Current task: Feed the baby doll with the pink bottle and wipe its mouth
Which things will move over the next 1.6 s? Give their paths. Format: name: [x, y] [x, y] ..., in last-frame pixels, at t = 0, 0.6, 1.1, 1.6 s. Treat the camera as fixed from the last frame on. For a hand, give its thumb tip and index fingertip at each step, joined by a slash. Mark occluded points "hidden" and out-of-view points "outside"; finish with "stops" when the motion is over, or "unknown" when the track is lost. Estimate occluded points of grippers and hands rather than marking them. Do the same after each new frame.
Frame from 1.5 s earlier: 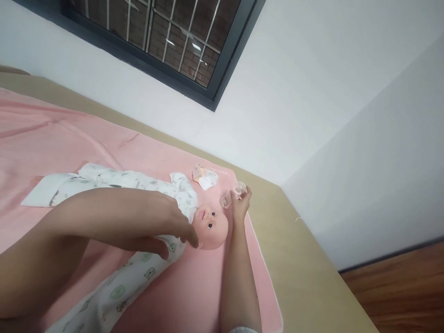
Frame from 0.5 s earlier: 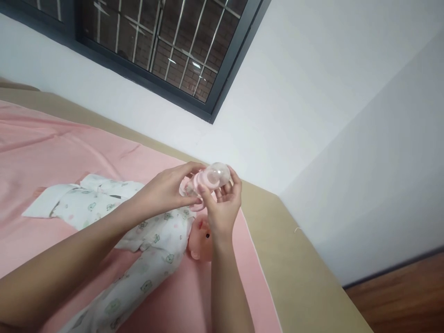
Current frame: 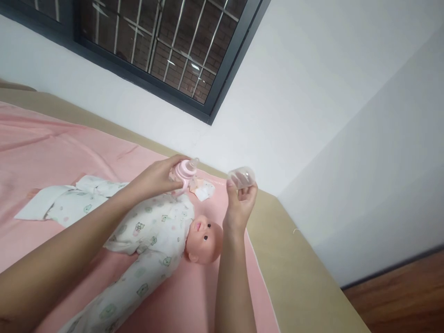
pink baby bottle: [182, 173] [148, 167] [146, 173] [147, 174]
clear bottle cap: [241, 179] [229, 214] [226, 213] [230, 214]
left hand: [181, 183]/[191, 164] [148, 174]/[148, 160] [145, 180]/[145, 168] [151, 169]/[147, 157]
right hand: [231, 180]/[245, 173] [224, 213]/[231, 210] [220, 213]/[232, 209] [225, 209]/[234, 209]

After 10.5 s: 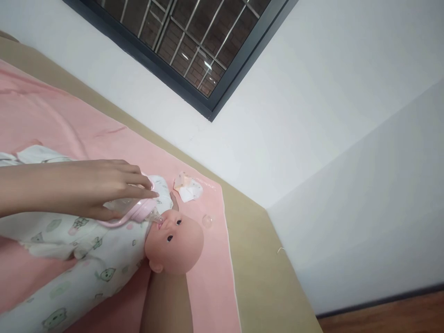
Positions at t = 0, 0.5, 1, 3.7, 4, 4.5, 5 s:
pink baby bottle: hidden [134, 200] [123, 152] [117, 162] stops
white folded wipe: [190, 191] [190, 191] [190, 191] [190, 191] [187, 191] [172, 192] [157, 212]
baby doll in white pajamas: hidden [80, 224] [78, 215] [102, 245] stops

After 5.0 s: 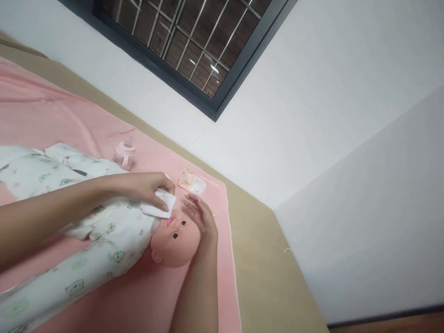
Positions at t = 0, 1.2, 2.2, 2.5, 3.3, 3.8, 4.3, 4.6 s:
white folded wipe: [161, 203] [164, 209] [172, 206] [173, 203] [174, 209] [166, 212] stops
left hand: [169, 209]/[165, 205] [165, 212]/[164, 213] [169, 209]/[165, 213] [173, 209]/[172, 211] [169, 213]/[173, 218] [168, 217]/[166, 221] [163, 217]/[163, 219] [165, 214]/[167, 216]

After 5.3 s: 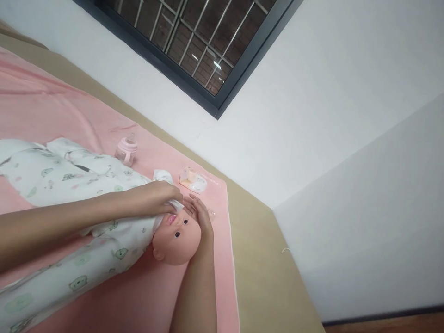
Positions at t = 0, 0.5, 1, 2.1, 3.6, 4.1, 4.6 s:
pink baby bottle: [126, 151] [126, 151] [126, 151] [126, 151] hidden hidden [145, 146]
clear bottle cap: [213, 214] [213, 214] [213, 214] hidden hidden [213, 209] [219, 207]
white folded wipe: [176, 205] [177, 203] [173, 213] [174, 192] [197, 185] stops
left hand: [170, 208]/[172, 213] [174, 207]/[175, 210] [172, 216]/[174, 222] [178, 201]/[186, 180] unknown
right hand: [194, 201]/[191, 196] [194, 201]/[191, 196] [194, 201]/[191, 197] [186, 200]/[175, 197] [206, 201]/[202, 197] [209, 213]/[217, 206] [213, 202]/[222, 202]

